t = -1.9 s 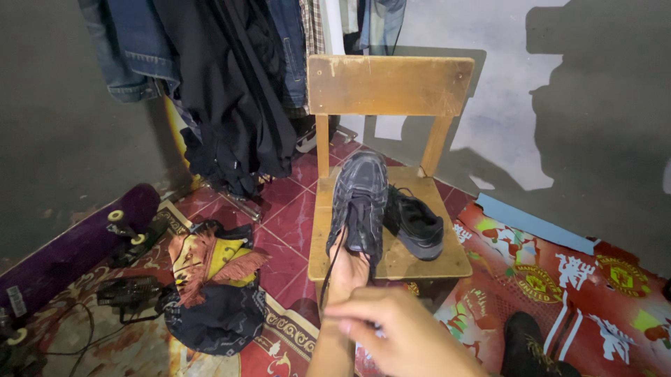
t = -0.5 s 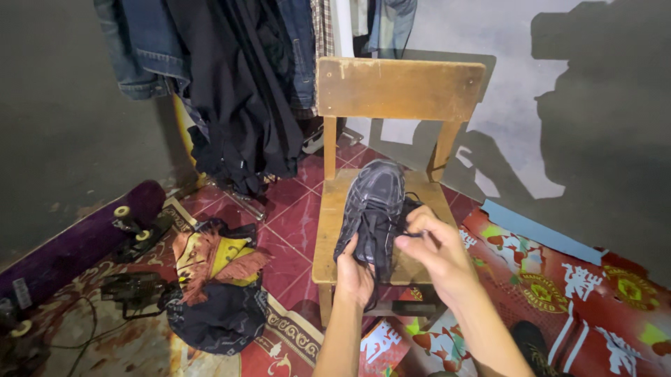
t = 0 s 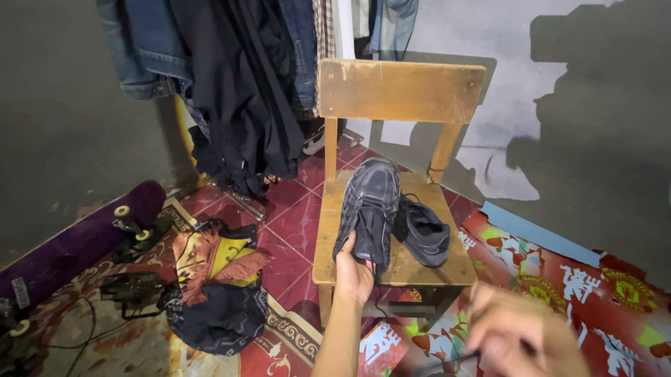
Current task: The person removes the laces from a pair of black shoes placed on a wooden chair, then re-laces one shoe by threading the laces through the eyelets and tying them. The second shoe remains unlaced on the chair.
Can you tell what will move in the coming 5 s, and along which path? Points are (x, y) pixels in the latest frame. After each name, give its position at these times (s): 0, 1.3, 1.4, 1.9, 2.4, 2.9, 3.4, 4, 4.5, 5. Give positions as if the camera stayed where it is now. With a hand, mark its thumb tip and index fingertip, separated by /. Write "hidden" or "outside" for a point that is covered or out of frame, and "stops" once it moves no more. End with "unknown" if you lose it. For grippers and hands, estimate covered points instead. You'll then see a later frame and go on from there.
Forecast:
black shoelace: (386, 262) (384, 220) (387, 223) (396, 221) (381, 217) (378, 215) (376, 218) (394, 203) (390, 205) (386, 211)
right hand: (481, 344)/(474, 345) (383, 229)/(389, 215) (383, 229)/(391, 217) (397, 228)/(400, 221) (385, 223)/(390, 214) (387, 219)/(389, 212) (382, 220)/(389, 209) (399, 205)/(406, 202) (404, 207)/(408, 204) (384, 217)/(391, 214)

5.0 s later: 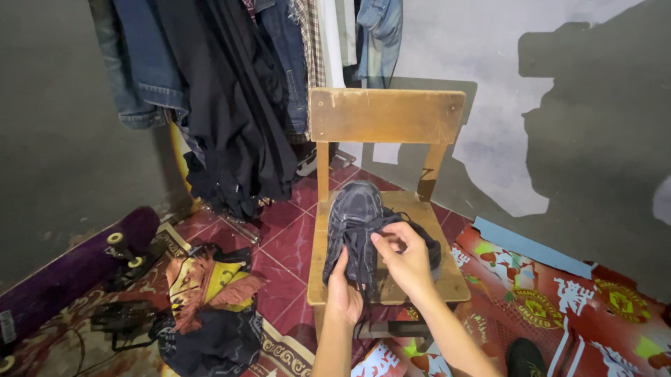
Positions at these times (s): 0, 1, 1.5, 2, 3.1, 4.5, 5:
black sneaker: (354, 230) (358, 231) (356, 231) (353, 233) (377, 225) stops
black shoelace: (377, 230) (399, 236) (394, 236) (415, 230) (383, 227) (386, 235) (380, 227)
left hand: (346, 249)/(354, 241) (347, 249)/(355, 239) (346, 248)/(356, 239) (345, 249)/(351, 240) (371, 249)/(379, 244) (385, 253)/(387, 245) (380, 250)/(382, 240)
right hand: (376, 237)/(382, 233) (384, 231)/(389, 230) (377, 237)/(382, 232) (438, 220)/(441, 218) (390, 236)/(386, 217) (395, 236)/(395, 223) (386, 226)/(381, 214)

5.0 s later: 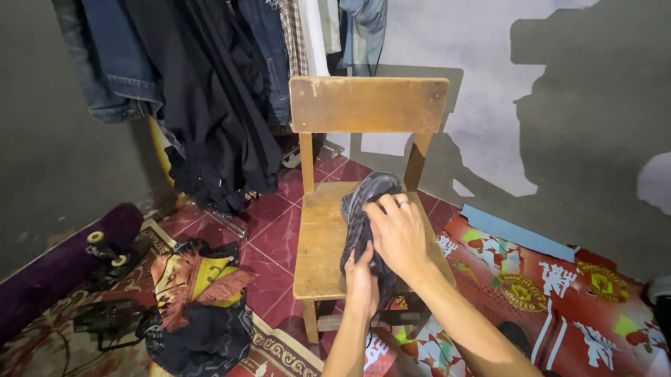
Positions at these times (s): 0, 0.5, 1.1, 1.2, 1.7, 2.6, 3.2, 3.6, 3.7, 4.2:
black sneaker: (366, 220) (355, 219) (357, 217) (355, 219) (357, 229) (359, 231) (358, 229) (358, 230) (360, 231) (352, 225)
black shoelace: (367, 222) (355, 229) (353, 227) (352, 227) (362, 213) (362, 213) (350, 221) (359, 215) (367, 209) (370, 212)
left hand: (368, 245)/(371, 235) (339, 229)/(358, 223) (338, 235)/(361, 228) (338, 235)/(361, 229) (335, 235)/(357, 227) (338, 236)/(363, 229) (340, 238)/(362, 230) (342, 237)/(365, 229) (342, 236)/(363, 227) (330, 235)/(350, 225)
right hand: (373, 221)/(368, 208) (357, 223)/(360, 220) (353, 228)/(356, 224) (354, 228)/(356, 225) (369, 213)/(367, 204) (371, 205)/(372, 203) (357, 229)/(350, 218) (364, 214)/(364, 210) (375, 205)/(374, 201) (380, 215)/(381, 200)

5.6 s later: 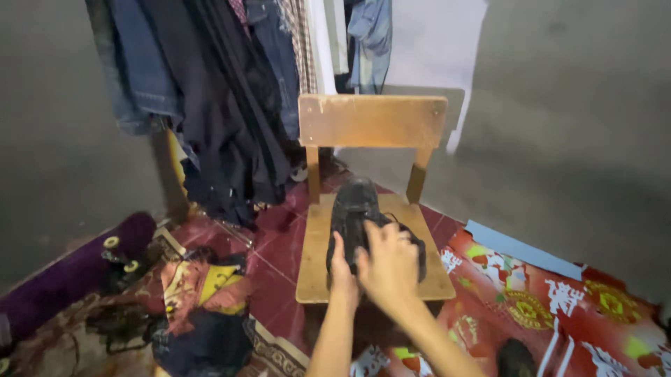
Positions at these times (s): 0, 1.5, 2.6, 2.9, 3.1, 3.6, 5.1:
black sneaker: (353, 225) (352, 226) (352, 228) (356, 233) (360, 235) (365, 236) (354, 229)
black shoelace: (363, 222) (347, 233) (349, 231) (357, 216) (364, 214) (380, 202) (361, 221)
left hand: (335, 235)/(368, 234) (332, 240)/(355, 235) (336, 240)/(359, 237) (339, 240)/(360, 238) (343, 240)/(363, 237) (346, 240)/(363, 240) (353, 244)/(356, 238)
right hand: (361, 255)/(370, 222) (347, 234)/(352, 229) (351, 232)/(351, 225) (359, 213)/(361, 214) (369, 206)/(369, 208) (407, 175)/(405, 179) (364, 228)/(364, 215)

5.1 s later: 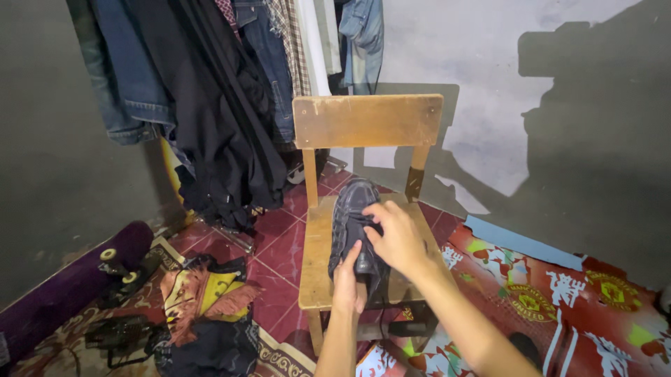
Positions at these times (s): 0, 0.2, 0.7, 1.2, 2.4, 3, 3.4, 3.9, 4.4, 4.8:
black shoelace: (364, 220) (361, 220) (357, 223) (355, 238) (354, 290) (355, 282) (350, 272) (349, 242) (353, 235) (354, 235)
right hand: (367, 227)/(366, 214) (368, 230)/(366, 219) (359, 229)/(361, 224) (354, 239)/(363, 236) (349, 332)/(371, 334) (356, 316)/(369, 319) (341, 241)/(358, 239) (349, 233)/(354, 232) (353, 231)/(355, 229) (355, 230)/(359, 230)

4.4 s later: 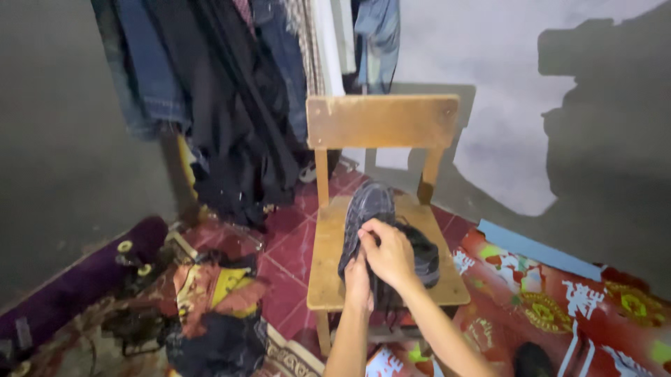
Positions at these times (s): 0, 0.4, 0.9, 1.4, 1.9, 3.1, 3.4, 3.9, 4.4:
black shoelace: (362, 235) (362, 235) (384, 246) (385, 250) (385, 264) (376, 253) (371, 257) (370, 241) (348, 276)
left hand: (362, 244)/(373, 240) (362, 241)/(372, 236) (366, 236)/(379, 237) (366, 237)/(378, 237) (367, 234)/(379, 235) (365, 231)/(373, 238) (360, 234)/(371, 244) (358, 240)/(368, 259) (351, 235)/(362, 255)
right hand: (362, 231)/(364, 229) (364, 229)/(368, 229) (387, 251)/(388, 253) (390, 257)/(388, 256) (390, 276)/(389, 277) (380, 284)/(384, 265) (375, 278)/(380, 256) (364, 256)/(369, 248) (349, 296)/(353, 295)

